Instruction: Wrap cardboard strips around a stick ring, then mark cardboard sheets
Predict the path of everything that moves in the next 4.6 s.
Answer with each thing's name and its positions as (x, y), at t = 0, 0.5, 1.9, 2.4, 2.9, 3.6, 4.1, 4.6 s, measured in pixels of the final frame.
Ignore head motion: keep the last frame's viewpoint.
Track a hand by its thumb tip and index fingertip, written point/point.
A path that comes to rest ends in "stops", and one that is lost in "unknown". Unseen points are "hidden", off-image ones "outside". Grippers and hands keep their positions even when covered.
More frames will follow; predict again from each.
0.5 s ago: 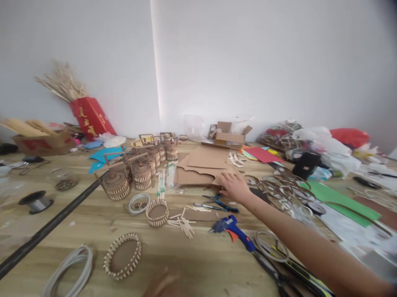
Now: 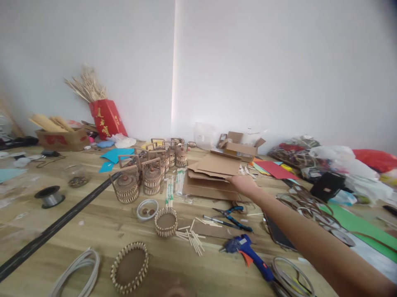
large rectangular cardboard sheet: (211, 175) (214, 176) (273, 294) outside outside outside outside outside
wide stick ring: (130, 267) (130, 267) (130, 267) (130, 267) (130, 267) (130, 267) (130, 267) (132, 249)
right hand: (230, 188)/(229, 181) (232, 186)/(231, 179) (271, 216)/(255, 207) outside outside outside outside outside

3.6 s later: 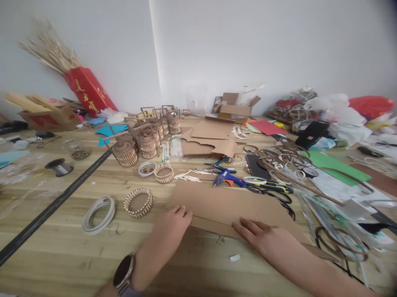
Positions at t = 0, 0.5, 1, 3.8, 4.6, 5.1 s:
large rectangular cardboard sheet: (226, 213) (233, 239) (214, 241) hidden (207, 227) (210, 227)
wide stick ring: (138, 201) (138, 201) (140, 195) (140, 183) stops
blue hot glue gun: (227, 177) (227, 177) (227, 177) (227, 177) (223, 162) (229, 162)
left hand: (176, 221)/(191, 213) (185, 285)/(188, 230) (142, 202)/(138, 183) unknown
right hand: (261, 233)/(235, 224) (282, 263)/(244, 244) (237, 274)/(221, 257) (193, 217)/(189, 216) (227, 170)/(227, 163) (219, 182)/(217, 176)

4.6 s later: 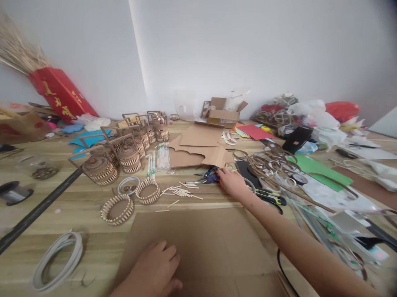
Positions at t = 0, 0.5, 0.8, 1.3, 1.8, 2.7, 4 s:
large rectangular cardboard sheet: (198, 252) (202, 252) (200, 251) (202, 250) (195, 252) (201, 256) (194, 236)
long cardboard strip: (192, 189) (191, 191) (188, 192) (186, 190) (189, 192) (191, 284) outside
small stick ring: (148, 191) (148, 191) (148, 191) (148, 191) (155, 185) (153, 178) (153, 178)
left hand: (176, 282)/(177, 267) (178, 282)/(178, 269) (179, 281)/(179, 268) (178, 278)/(177, 268) (150, 188)/(150, 191) outside/(165, 253) (121, 289)/(154, 263)
right hand: (218, 181)/(218, 174) (210, 196)/(208, 188) (210, 197)/(208, 191) (216, 191)/(217, 192) (223, 189)/(223, 192) outside/(228, 273) (259, 274)/(233, 257)

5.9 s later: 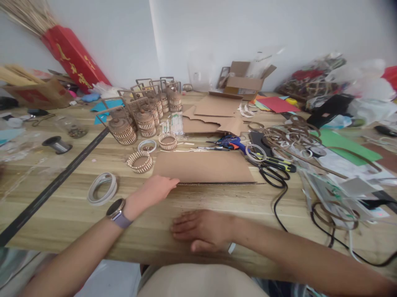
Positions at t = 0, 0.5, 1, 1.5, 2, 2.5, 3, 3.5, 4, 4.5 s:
large rectangular cardboard sheet: (203, 167) (202, 168) (201, 169) (199, 171) (199, 175) (202, 172) stops
long cardboard strip: (211, 181) (212, 180) (208, 182) (210, 187) (207, 197) (214, 197) stops
left hand: (173, 186)/(177, 184) (171, 187)/(175, 185) (169, 187)/(175, 184) (159, 195)/(176, 191) (168, 212)/(174, 201) (174, 203)/(180, 201) (176, 206)/(183, 200) (176, 197)/(184, 198) stops
right hand: (188, 254)/(173, 239) (210, 250)/(197, 231) (236, 251)/(236, 221) unknown

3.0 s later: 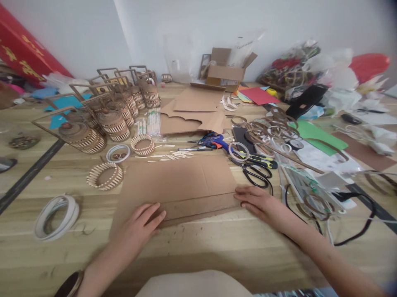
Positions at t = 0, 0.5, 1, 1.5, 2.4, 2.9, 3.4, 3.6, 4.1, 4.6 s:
left hand: (156, 222)/(163, 213) (154, 213)/(165, 211) (154, 213)/(164, 210) (152, 211)/(165, 208) (153, 216)/(163, 215) (151, 217)/(163, 216) (167, 204)/(167, 214) (178, 202)/(185, 207) (194, 200)/(220, 204) (195, 201)/(219, 214)
right hand: (242, 202)/(232, 198) (243, 205)/(234, 202) (248, 204)/(233, 200) (247, 204)/(232, 200) (246, 205)/(233, 200) (250, 203)/(233, 200) (250, 203)/(232, 201) (249, 202)/(232, 200) (249, 202)/(232, 201) (229, 174)/(226, 176)

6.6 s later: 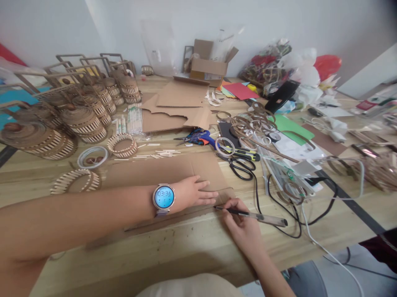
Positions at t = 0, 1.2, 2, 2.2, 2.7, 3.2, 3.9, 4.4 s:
black and clear pen: (251, 215) (243, 218) (248, 227) (243, 226) (245, 223) (201, 235) (193, 232) (261, 222)
left hand: (183, 205)/(215, 211) (188, 200)/(211, 204) (181, 200)/(213, 207) (172, 201)/(208, 207) (151, 206)/(186, 208) (154, 205)/(187, 208) (156, 205)/(187, 207) (152, 208)/(187, 209)
right hand: (225, 208)/(225, 210) (217, 212)/(216, 214) (237, 205)/(225, 200) (234, 206)/(221, 198) (228, 201)/(222, 191) (177, 227)/(177, 231) (172, 226)/(171, 230) (230, 209)/(232, 214)

